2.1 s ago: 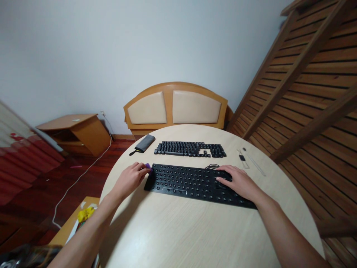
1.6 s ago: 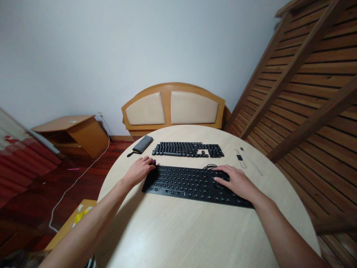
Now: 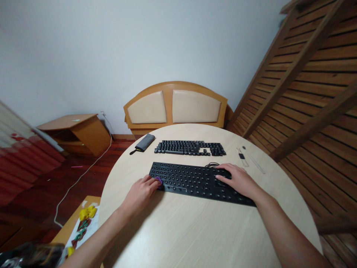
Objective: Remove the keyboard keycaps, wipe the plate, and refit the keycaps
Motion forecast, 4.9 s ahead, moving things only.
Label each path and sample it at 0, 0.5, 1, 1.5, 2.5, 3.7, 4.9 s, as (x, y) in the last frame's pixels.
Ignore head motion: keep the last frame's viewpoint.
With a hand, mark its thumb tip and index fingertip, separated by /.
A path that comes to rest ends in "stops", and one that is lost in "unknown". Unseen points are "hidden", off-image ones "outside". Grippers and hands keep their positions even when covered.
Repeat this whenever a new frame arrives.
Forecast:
purple cleaning cloth: (158, 181) (157, 178) (159, 180) (156, 177) (181, 178) (169, 175) (168, 173)
left hand: (157, 187)/(160, 187) (153, 177)/(157, 177) (158, 185)/(161, 186) (155, 183)/(158, 183) (182, 185)/(184, 185) (168, 176)/(169, 177) (166, 175)/(170, 177)

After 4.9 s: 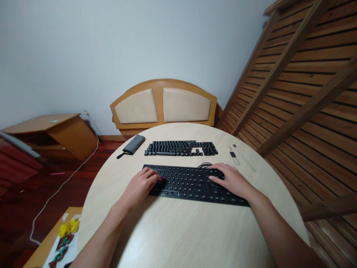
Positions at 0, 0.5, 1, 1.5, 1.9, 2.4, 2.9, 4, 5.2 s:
purple cleaning cloth: (160, 177) (179, 183) (176, 181) (169, 181) (156, 180) (176, 180) (199, 180) (185, 183) (169, 172)
left hand: (157, 179)/(161, 181) (177, 186)/(181, 184) (174, 187)/(178, 186) (166, 185)/(172, 184) (151, 183)/(158, 182) (132, 178)/(139, 178) (198, 182)/(200, 181) (180, 186)/(183, 188) (167, 173)/(170, 172)

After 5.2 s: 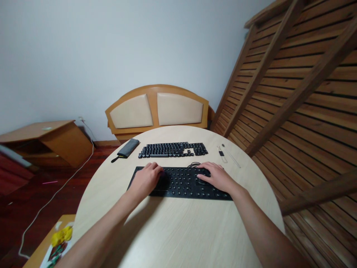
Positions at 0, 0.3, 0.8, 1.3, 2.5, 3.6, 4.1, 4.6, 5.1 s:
purple cleaning cloth: (161, 173) (192, 177) (189, 178) (172, 177) (181, 170) (167, 174) (136, 174) (150, 167) (181, 171)
left hand: (160, 173)/(162, 172) (191, 177)/(192, 177) (186, 181)/(187, 182) (167, 180)/(171, 181) (181, 170)/(182, 169) (164, 174)/(168, 176) (134, 174)/(138, 176) (149, 166)/(151, 166) (179, 172)/(182, 172)

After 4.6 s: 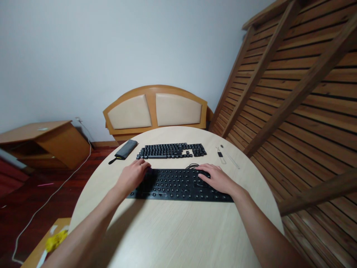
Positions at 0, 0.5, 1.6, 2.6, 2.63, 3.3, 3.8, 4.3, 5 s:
purple cleaning cloth: (148, 168) (179, 173) (167, 167) hidden hidden (154, 192) (182, 197) (156, 191) (175, 179)
left hand: (147, 168)/(150, 168) (178, 173)/(181, 173) (165, 166)/(168, 166) (192, 196)/(192, 198) (192, 197)/(191, 199) (148, 191)/(152, 192) (178, 201)/(182, 200) (152, 192)/(155, 196) (173, 180)/(176, 182)

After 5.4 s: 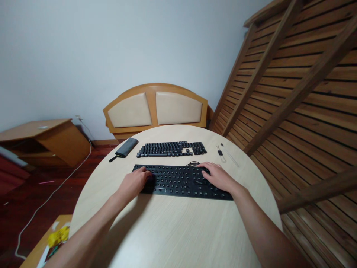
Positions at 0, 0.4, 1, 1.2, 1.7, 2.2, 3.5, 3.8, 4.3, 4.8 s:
purple cleaning cloth: (149, 176) (159, 175) (171, 173) (163, 172) (132, 171) (139, 174) (140, 168) (141, 168) (129, 168) (150, 171)
black keyboard base without keycaps: (180, 181) (180, 181) (180, 181) (180, 181) (180, 181) (180, 181) (180, 181) (180, 181) (180, 181) (173, 184)
left hand: (148, 177)/(151, 178) (133, 171)/(136, 174) (169, 174)/(173, 175) (159, 172)/(163, 174) (128, 172)/(134, 174) (136, 174)/(140, 175) (137, 168)/(141, 167) (139, 168)/(144, 170) (127, 168)/(130, 168) (134, 171)/(135, 172)
right hand: (203, 171)/(197, 167) (203, 171)/(197, 167) (203, 171)/(197, 167) (203, 171)/(197, 167) (202, 171)/(197, 167) (203, 171)/(197, 167) (202, 170)/(197, 167) (202, 171)/(197, 167) (203, 171)/(197, 167) (195, 173)/(189, 169)

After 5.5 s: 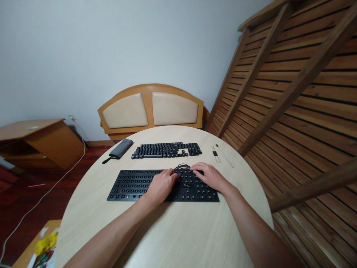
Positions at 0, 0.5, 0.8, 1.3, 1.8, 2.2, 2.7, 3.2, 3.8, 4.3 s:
purple cleaning cloth: (176, 177) (172, 180) (170, 183) (184, 182) (184, 180) (184, 179) (182, 190) (193, 174) (197, 191) (199, 196)
left hand: (175, 178)/(178, 178) (169, 181)/(172, 177) (167, 181)/(169, 178) (171, 189)/(172, 178) (174, 193)/(173, 177) (178, 200)/(174, 177) (180, 205)/(174, 176) stops
right hand: (193, 171)/(188, 172) (189, 173)/(185, 172) (173, 182)/(171, 171) (183, 172)/(185, 169) (181, 180)/(184, 174) (186, 177)/(181, 177) (186, 203)/(177, 198) (199, 183)/(188, 176) (202, 202)/(190, 195) (205, 208)/(193, 202)

